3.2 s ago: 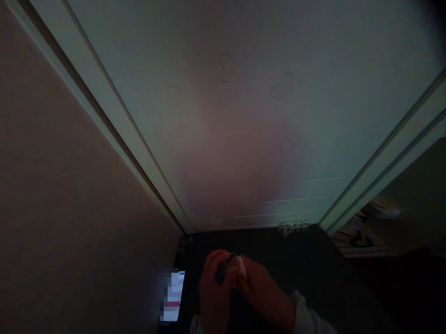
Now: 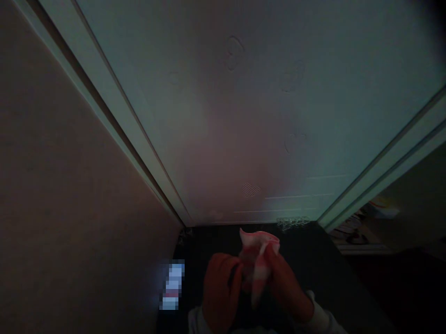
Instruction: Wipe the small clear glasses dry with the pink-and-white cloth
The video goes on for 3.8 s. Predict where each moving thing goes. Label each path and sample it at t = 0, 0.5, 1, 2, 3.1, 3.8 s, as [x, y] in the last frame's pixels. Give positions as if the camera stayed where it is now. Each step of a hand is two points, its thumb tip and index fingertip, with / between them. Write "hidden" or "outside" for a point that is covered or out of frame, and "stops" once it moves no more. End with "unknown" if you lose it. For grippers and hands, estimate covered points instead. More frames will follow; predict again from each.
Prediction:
small clear stemmed glass: [242, 266] [246, 266] [251, 264] [249, 279] [248, 263] [241, 260]
left hand: [238, 268]/[242, 264] [250, 265]/[255, 282] [234, 267]/[237, 283] [248, 285]/[247, 266] [243, 275]/[242, 262] [242, 274]/[242, 268]
right hand: [268, 244]/[251, 244] [259, 262]/[246, 259] [249, 275]/[249, 256] unknown

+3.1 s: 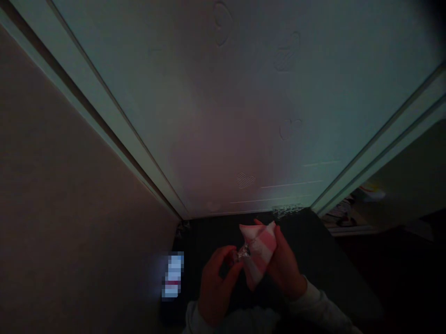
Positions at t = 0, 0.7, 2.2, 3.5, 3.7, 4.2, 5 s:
small clear stemmed glass: [243, 251] [237, 249] hidden [230, 258] [228, 256] [232, 259] [231, 258]
pink-and-white cloth: [258, 250] [253, 245] [244, 255] [243, 263] [241, 259] [245, 270] [243, 266]
left hand: [239, 262]/[238, 250] [238, 262]/[238, 256] [234, 273]/[241, 261] [231, 264]/[226, 255] [228, 259]/[224, 252] [229, 271]/[231, 255] [223, 257]/[228, 253]
right hand: [275, 223]/[256, 221] [259, 234]/[247, 232] [247, 258]/[240, 253] [240, 262]/[237, 259] [241, 262]/[235, 258] [244, 256]/[239, 255] [243, 263]/[238, 261]

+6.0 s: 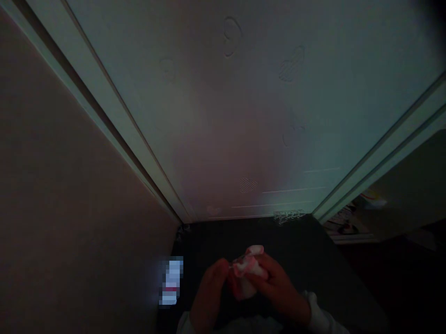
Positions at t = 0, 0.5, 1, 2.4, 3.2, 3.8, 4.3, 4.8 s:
small clear stemmed glass: [237, 263] [239, 261] [237, 263] [248, 274] [243, 269] [238, 267] [239, 260] [238, 265]
pink-and-white cloth: [247, 270] [250, 267] [251, 264] [257, 262] [255, 268] [251, 267] stops
right hand: [246, 274]/[238, 268] [251, 266]/[245, 253] [252, 264]/[245, 250] [252, 256]/[250, 261] [259, 252]/[251, 264] [250, 264]/[245, 268] [254, 256]/[247, 262] [254, 256]/[247, 262]

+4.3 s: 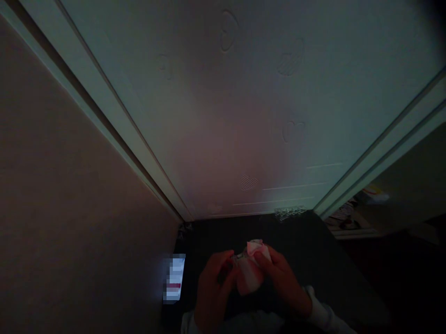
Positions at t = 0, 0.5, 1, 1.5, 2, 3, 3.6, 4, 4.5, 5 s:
pink-and-white cloth: [252, 264] [253, 265] [251, 265] [253, 265] [255, 260] [254, 262] [251, 252] [247, 250] [253, 253] [254, 260]
left hand: [235, 270]/[234, 256] [236, 272]/[232, 259] [230, 260]/[235, 275] [228, 260]/[236, 268] [236, 270]/[234, 255] [238, 262]/[240, 273] [243, 265]/[240, 267] [249, 272]/[243, 269] [248, 284]/[249, 269] [249, 289]/[249, 275]
right hand: [255, 252]/[248, 258] [255, 253]/[248, 259] [249, 267]/[243, 263] [248, 264]/[245, 259] [249, 260]/[247, 255] [247, 263]/[246, 259] [268, 240]/[254, 236] [261, 241]/[254, 240] [253, 252]/[245, 241] [251, 257]/[244, 255]

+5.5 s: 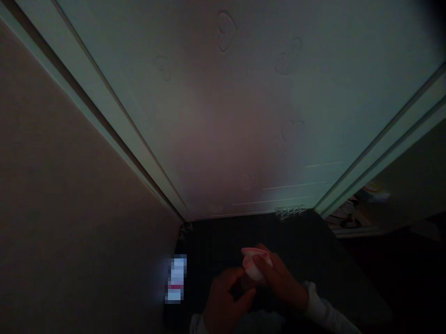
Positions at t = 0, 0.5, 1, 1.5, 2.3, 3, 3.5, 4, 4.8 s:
small clear stemmed glass: hidden [246, 272] [224, 249] [228, 245] [226, 236] [230, 257] [231, 265] [245, 242] [248, 251]
pink-and-white cloth: [256, 263] [256, 260] [258, 260] [294, 317] [262, 282] [272, 280] [268, 277] [271, 247] [256, 261]
left hand: [251, 292]/[250, 274] [246, 280]/[246, 271] [221, 255]/[222, 260] [231, 255]/[228, 270] [229, 245]/[235, 255] unknown
right hand: [253, 255]/[241, 257] [261, 248]/[248, 250] [253, 248]/[250, 255] outside/[268, 323] [252, 266]/[250, 267] [264, 262]/[267, 272] [262, 264]/[264, 273] [293, 230]/[270, 230] [258, 245]/[249, 243]

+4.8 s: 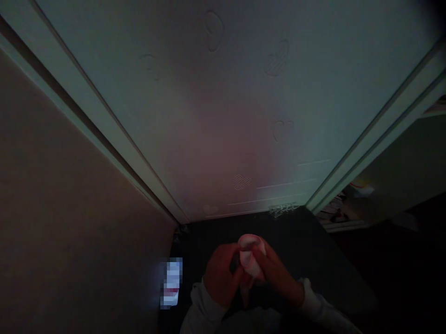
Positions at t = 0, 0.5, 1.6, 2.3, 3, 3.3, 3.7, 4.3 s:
pink-and-white cloth: [251, 261] [258, 278] [257, 274] [250, 262] [256, 278] [261, 284] [259, 287] [260, 263]
left hand: [240, 261]/[244, 253] [249, 267]/[244, 256] [247, 263]/[245, 253] [238, 257]/[242, 266] [245, 276]/[244, 269] [247, 281]/[246, 276] [250, 289]/[248, 281] [250, 275]/[248, 262]
right hand: [252, 245]/[244, 243] [249, 243]/[241, 255] [247, 242]/[244, 254] [250, 251]/[243, 254] [260, 259]/[247, 261] [257, 277]/[249, 270] [263, 261]/[249, 267] [261, 246]/[251, 252]

